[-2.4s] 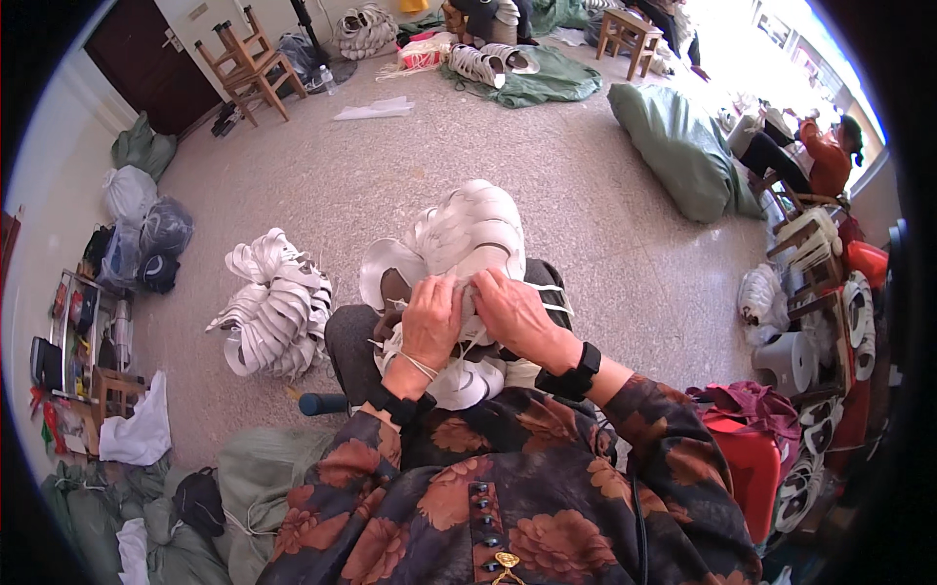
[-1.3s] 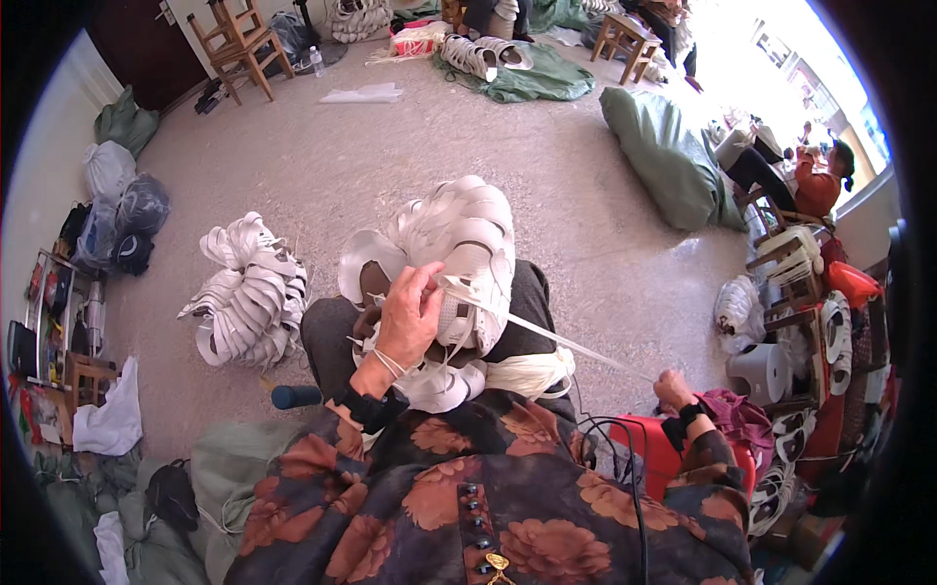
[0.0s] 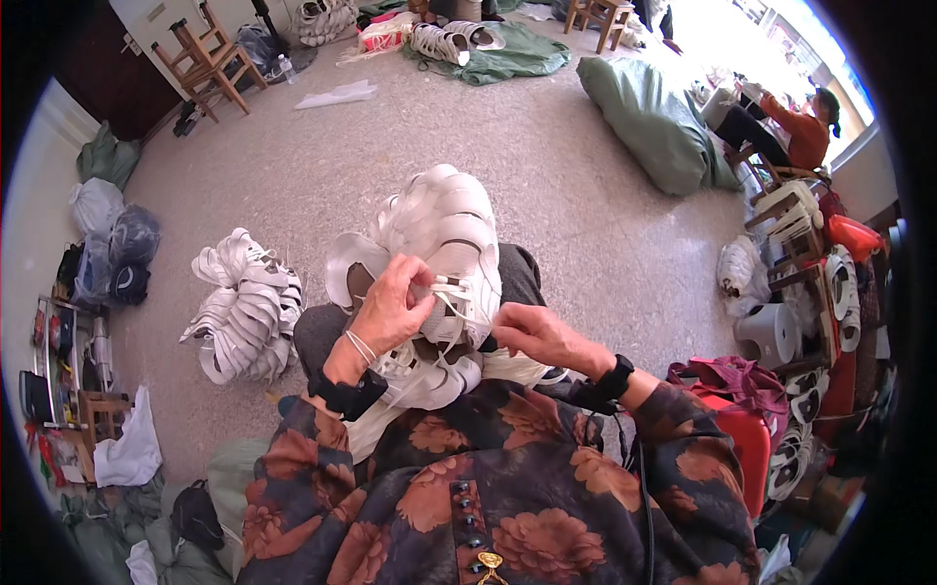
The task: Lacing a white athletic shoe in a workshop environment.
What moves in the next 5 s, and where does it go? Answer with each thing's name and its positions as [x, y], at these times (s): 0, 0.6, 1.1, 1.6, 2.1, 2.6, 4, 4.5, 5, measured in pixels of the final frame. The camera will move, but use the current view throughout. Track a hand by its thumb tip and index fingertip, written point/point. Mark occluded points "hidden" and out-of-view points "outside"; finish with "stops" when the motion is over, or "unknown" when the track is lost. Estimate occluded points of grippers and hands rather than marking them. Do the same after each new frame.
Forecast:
white shoelace: [457, 303] [456, 295] [460, 340] [469, 336] [447, 312] [455, 294] [461, 292] [446, 297] [452, 297]
left hand: [435, 304]/[430, 284] [460, 332]/[456, 323] [449, 322]/[448, 303] [459, 298]/[459, 291] [379, 310]/[391, 314] [250, 325]/[254, 311] [476, 320]/[468, 308] [478, 320]/[476, 305] [471, 316]/[478, 303]
right hand: [497, 330]/[500, 339] [468, 382]/[478, 378] [479, 362]/[490, 351] [473, 344]/[488, 333] [532, 336]/[540, 356] [700, 271]/[691, 295] [491, 315]/[493, 316] [485, 311]/[490, 312] [484, 326]/[490, 314]

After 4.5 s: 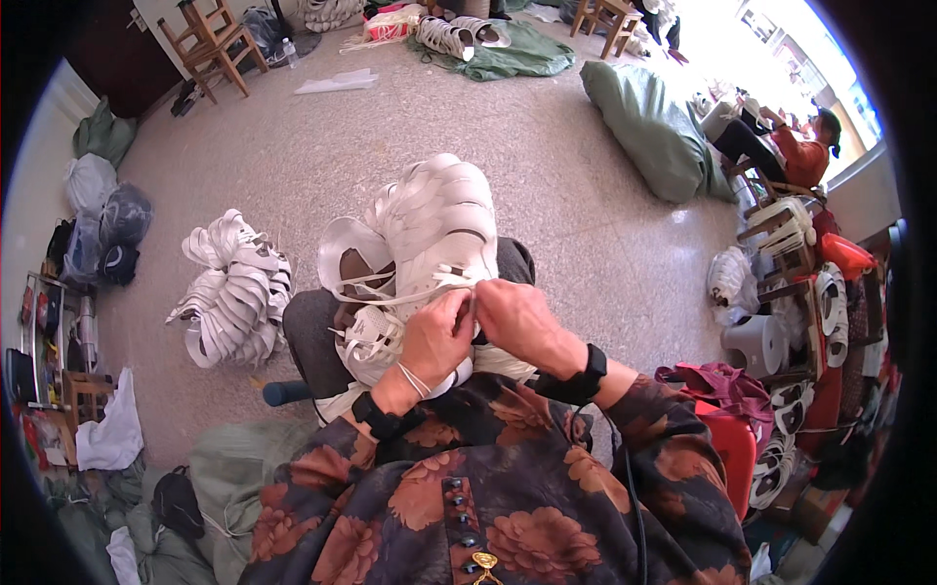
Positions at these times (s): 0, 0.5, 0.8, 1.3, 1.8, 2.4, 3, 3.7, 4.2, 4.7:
white shoelace: [442, 285] [448, 286] [450, 286] [407, 307] [452, 295] [429, 308] [448, 283] [444, 289] [440, 288] [434, 288]
left hand: [474, 310]/[472, 295] [467, 306]/[474, 294] [467, 307]/[474, 300] [266, 341]/[271, 350] [438, 327]/[440, 305] [319, 375]/[324, 369] [434, 289]/[438, 277] [450, 344]/[440, 334] [433, 348]/[429, 338] [429, 315]/[439, 301]
right hand: [480, 302]/[485, 304] [478, 317]/[485, 305] [472, 326]/[482, 298] [474, 316]/[484, 287] [476, 311]/[480, 304] [473, 315]/[480, 296] [467, 309]/[477, 296] [472, 308]/[475, 302] [470, 311]/[472, 294] [453, 296]/[444, 284]

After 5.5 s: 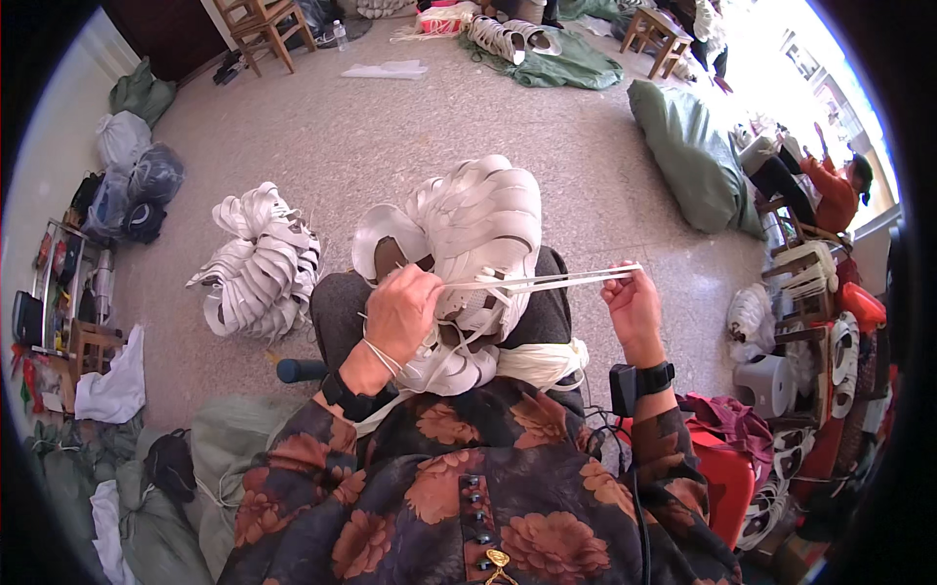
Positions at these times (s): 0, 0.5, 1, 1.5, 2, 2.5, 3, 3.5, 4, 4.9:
white shoelace: [505, 282] [497, 289] [471, 265] [460, 250] [526, 294] [477, 273] [475, 282] [473, 285] [479, 282] [338, 258]
white athletic shoe upper: [486, 285] [487, 284] [478, 260] [468, 255] [481, 266] [479, 266] [474, 268] [474, 268] [474, 274] [485, 284]
left hand: [436, 283]/[437, 278] [455, 283]/[457, 274] [458, 295]/[458, 262] [445, 263]/[450, 251] [448, 272]/[450, 247] [455, 272]/[452, 260] [445, 319]/[440, 313] [468, 342]/[459, 326] [460, 306]/[467, 305] [469, 276]/[480, 275]
right hand: [633, 265]/[624, 263] [533, 312]/[522, 305] [485, 286]/[475, 272] [462, 268]/[468, 266] [661, 363]/[669, 369] [504, 306]/[512, 301] [507, 314]/[504, 315] [501, 322]/[494, 327] [501, 310]/[501, 319] [303, 206]/[301, 234]

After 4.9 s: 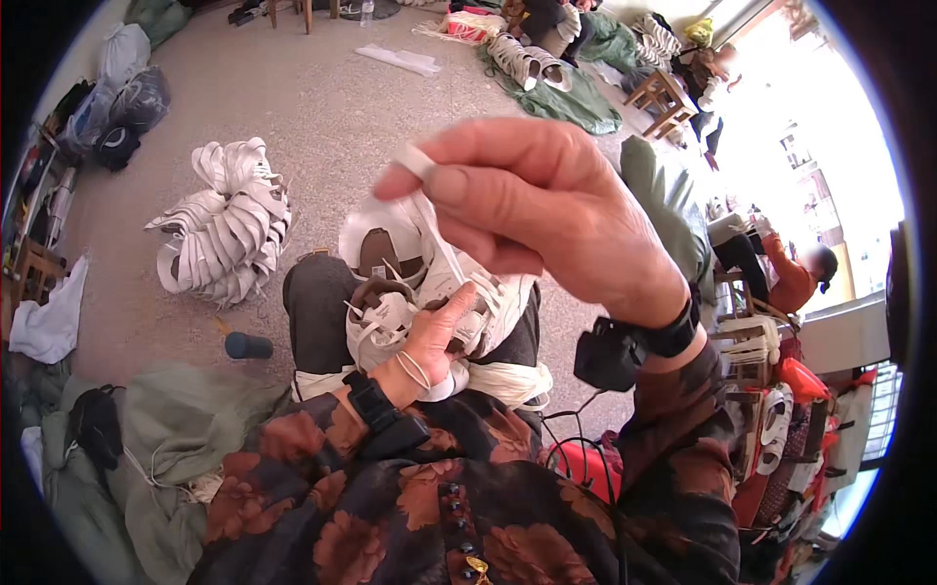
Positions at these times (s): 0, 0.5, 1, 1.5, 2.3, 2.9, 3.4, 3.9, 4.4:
white shoelace: [447, 256] [452, 286] [489, 314] [462, 297] [443, 286] [474, 289] [483, 324] [479, 310] [487, 314]
left hand: [469, 290]/[475, 290] [467, 301]/[478, 298] [471, 301]/[476, 296] [471, 302]/[473, 293] [463, 308]/[468, 299] [472, 307]/[481, 302] [459, 313]/[471, 306] [456, 366]/[460, 374] [452, 340]/[469, 326]
right hand: [429, 185]/[395, 212] [479, 311]/[490, 318] [553, 369]/[557, 374] [488, 289]/[487, 285] [481, 302]/[484, 299] [488, 325]/[499, 321] [584, 391]/[587, 391] [503, 341]/[509, 351] [503, 347]/[505, 345]

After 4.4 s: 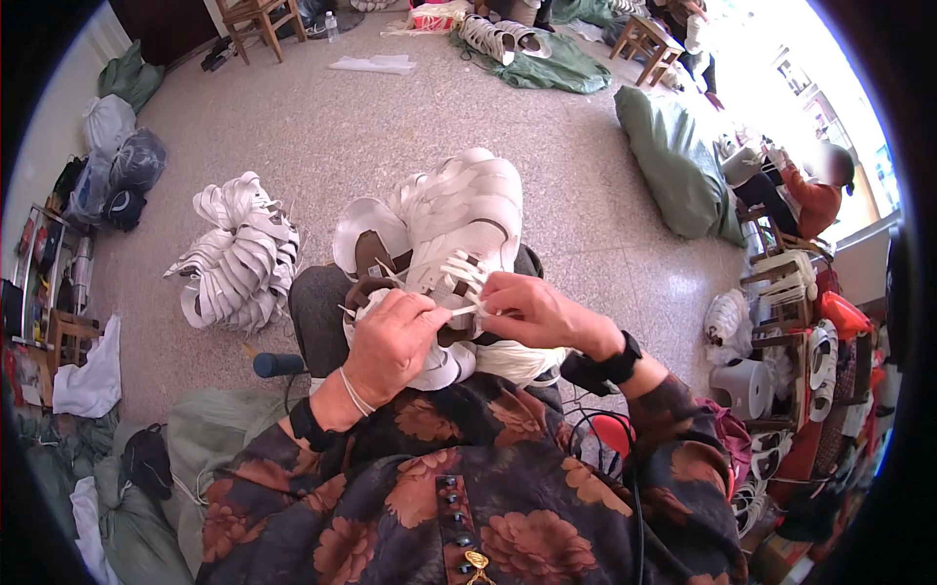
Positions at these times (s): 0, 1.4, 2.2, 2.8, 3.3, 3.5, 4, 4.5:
left hand: [433, 325]/[445, 308] [454, 289]/[463, 285] [454, 293]/[462, 287] [452, 295]/[467, 290] [455, 295]/[468, 289] [457, 294]/[468, 289] [461, 300]/[469, 286] [460, 288]/[469, 280]
right hand: [487, 324]/[492, 321] [484, 301]/[484, 311] [483, 306]/[485, 309] [481, 302]/[485, 297] [482, 302]/[484, 300] [479, 302]/[481, 296] [470, 286]/[474, 282] [472, 282]/[476, 280]

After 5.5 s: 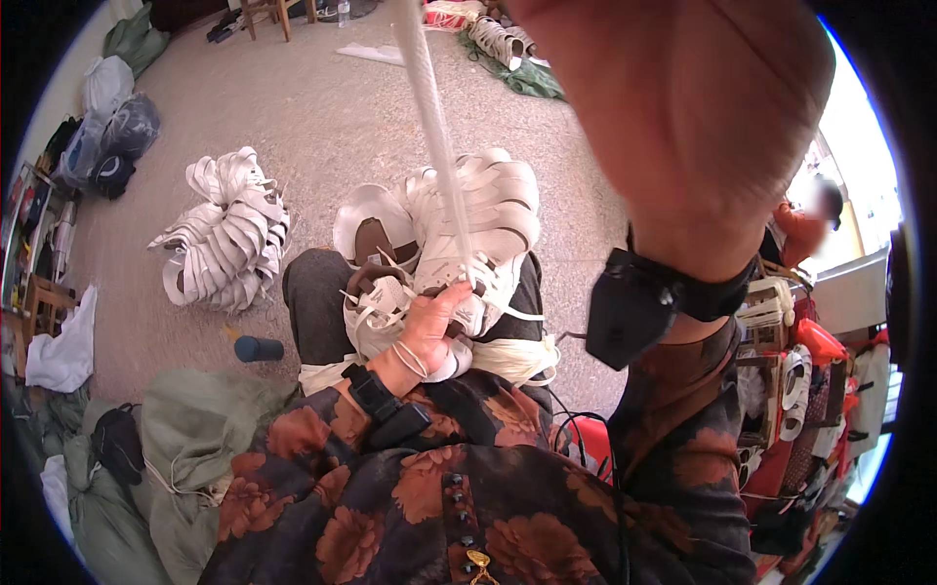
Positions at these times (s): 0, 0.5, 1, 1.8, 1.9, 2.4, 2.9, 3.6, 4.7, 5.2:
white shoelace: [466, 252] [463, 283] [478, 286] [473, 286] [471, 286] [473, 290] [485, 300] [472, 288] stops
left hand: [468, 286]/[472, 285] [462, 294]/[472, 289] [454, 305]/[453, 290] [432, 287]/[439, 280] [430, 283]/[438, 276] [398, 269]/[414, 258] [476, 330]/[473, 321] [475, 318]/[478, 312] [479, 316]/[486, 296] [483, 311]/[489, 301]
right hand: [368, 17]/[343, 17] [491, 304]/[495, 294] [498, 333]/[506, 324] [484, 325]/[495, 321] [492, 324]/[500, 322] [529, 344]/[522, 353] [720, 329]/[711, 342] [501, 318]/[496, 320] [501, 310]/[504, 308] [490, 322]/[506, 313]

